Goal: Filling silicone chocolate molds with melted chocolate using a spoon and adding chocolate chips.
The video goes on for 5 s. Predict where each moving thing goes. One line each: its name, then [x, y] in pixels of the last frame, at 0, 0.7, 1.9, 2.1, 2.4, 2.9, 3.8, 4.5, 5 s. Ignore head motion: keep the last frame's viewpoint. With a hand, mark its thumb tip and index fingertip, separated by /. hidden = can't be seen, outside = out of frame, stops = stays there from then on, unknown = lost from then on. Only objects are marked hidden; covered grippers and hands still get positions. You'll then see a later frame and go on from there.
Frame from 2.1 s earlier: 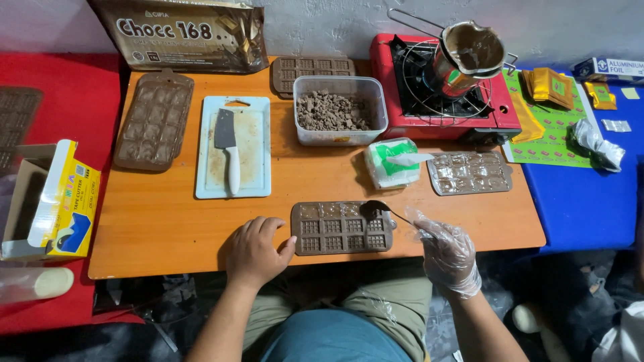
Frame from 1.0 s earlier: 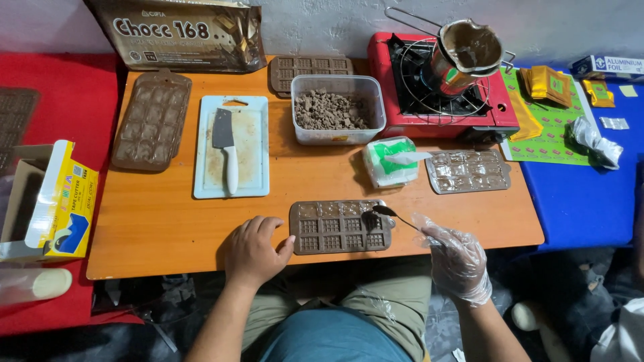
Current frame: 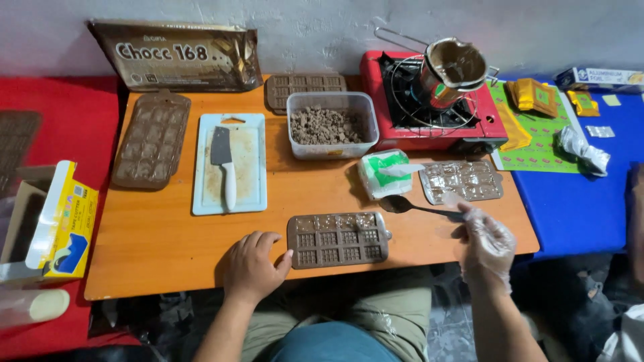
metal spoon: [419, 208] [484, 67] [486, 64] [494, 62] [453, 153] [398, 228] [393, 228] stops
right hand: [473, 209]/[463, 205] [505, 64]/[500, 52] [525, 76]/[525, 71] [543, 79]/[546, 82] [505, 164]/[501, 161] [438, 240]/[434, 231] [424, 251]/[422, 238] [422, 242]/[418, 229] [425, 241]/[419, 230]

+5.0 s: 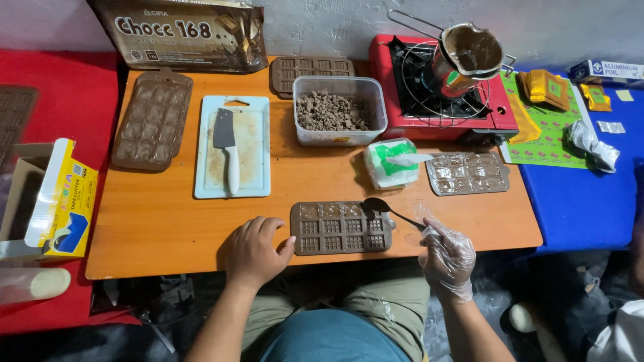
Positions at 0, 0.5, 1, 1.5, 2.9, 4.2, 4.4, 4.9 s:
metal spoon: [396, 214] [407, 217] [409, 221] [411, 215] [412, 225] [394, 213] [394, 215] [411, 224]
right hand: [431, 232]/[425, 221] [443, 234]/[437, 224] [446, 240]/[440, 233] [448, 231]/[442, 221] [449, 244]/[443, 230] [425, 234]/[421, 220] [423, 237]/[420, 222] [447, 246]/[440, 238]

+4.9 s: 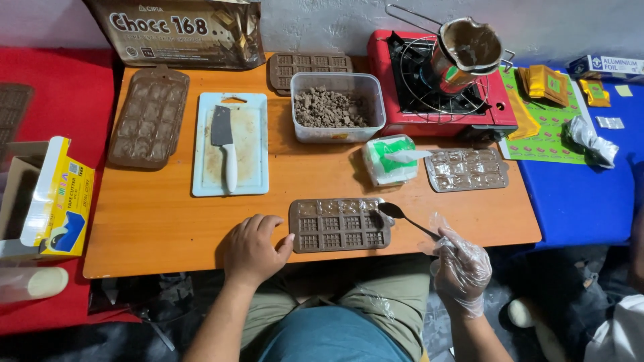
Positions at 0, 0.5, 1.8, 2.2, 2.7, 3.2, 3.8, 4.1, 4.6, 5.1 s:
metal spoon: [410, 221] [402, 226] [401, 226] [415, 221] [410, 223] [425, 206] [516, 40] [504, 39] [491, 45] [491, 38]
right hand: [446, 243]/[439, 234] [437, 251]/[431, 238] [438, 252]/[432, 241] [452, 248]/[446, 238] [443, 248]/[439, 235] [473, 221]/[468, 216] [570, 41]/[557, 38] [535, 30]/[528, 28] [520, 28]/[509, 32] [533, 42]/[529, 35]

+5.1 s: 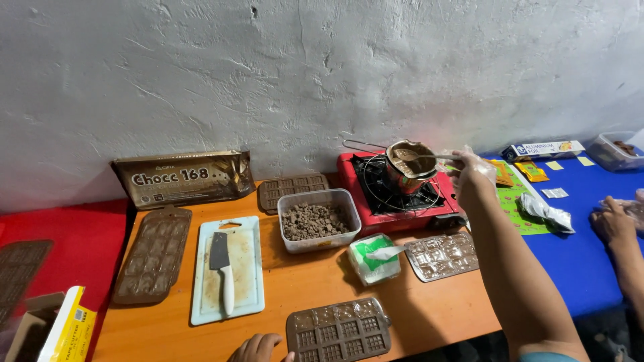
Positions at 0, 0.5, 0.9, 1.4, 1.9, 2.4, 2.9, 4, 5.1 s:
metal spoon: [427, 156] [429, 158] [430, 160] [434, 158] [429, 164] [348, 309] [325, 340] stops
left hand: [294, 348]/[283, 340] [292, 349]/[283, 341] [291, 354]/[282, 343] [291, 356]/[283, 345] [291, 357]/[280, 344] [289, 361]/[276, 353] outside/[277, 356] stops
right hand: [457, 156]/[452, 152] [465, 164]/[460, 162] [467, 169]/[465, 168] [473, 168]/[472, 169] [473, 176]/[475, 171] [396, 300]/[387, 295] [364, 349]/[350, 337] [371, 358]/[356, 347] [373, 351]/[356, 346]

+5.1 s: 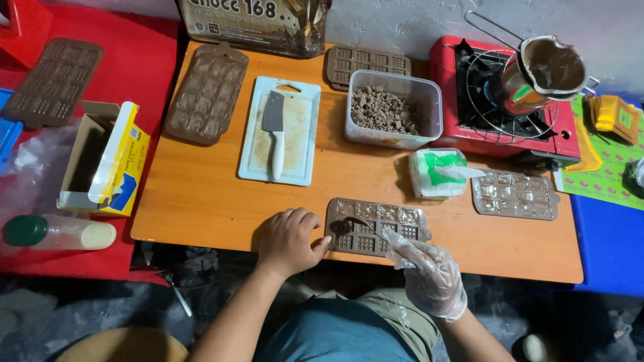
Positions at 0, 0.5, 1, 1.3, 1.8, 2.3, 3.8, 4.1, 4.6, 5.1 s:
metal spoon: [372, 228] [359, 229] [367, 224] [370, 227] [370, 231] [392, 225] [459, 149] [470, 109] [438, 105] [436, 101]
left hand: [327, 239]/[315, 231] [330, 237]/[315, 229] [327, 241]/[317, 228] [327, 241]/[317, 228] [327, 238]/[316, 230] [328, 238]/[316, 230] [312, 198]/[312, 190] [340, 120]/[331, 104] [353, 108]/[351, 90] [351, 109]/[351, 91]
right hand: [417, 257]/[403, 247] [395, 250]/[388, 237] [399, 250]/[394, 239] [408, 251]/[405, 246] [411, 256]/[409, 240] [426, 247]/[438, 240] [508, 165]/[493, 165] [507, 100]/[485, 120] [448, 97]/[446, 99] [446, 95]/[447, 96]

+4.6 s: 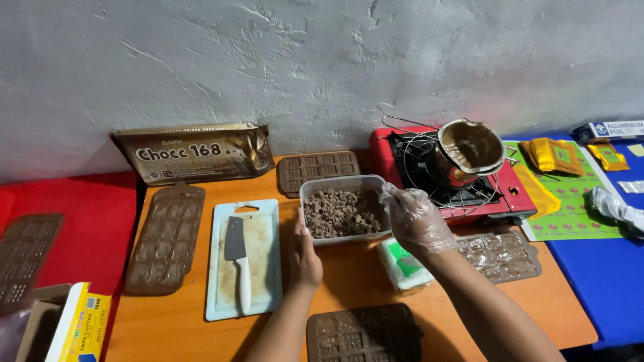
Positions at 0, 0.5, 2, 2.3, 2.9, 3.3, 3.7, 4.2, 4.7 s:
metal spoon: [380, 209] [376, 209] [367, 220] [358, 212] [370, 219] [363, 226] [360, 218] [367, 211] [382, 204]
right hand: [386, 201]/[386, 202] [383, 203]/[385, 202] [377, 224]/[376, 222] [373, 218]/[367, 221] [387, 224]/[387, 225] [384, 230]/[380, 230] [385, 212]/[377, 221] [407, 209]/[396, 212] [426, 200]/[414, 203]

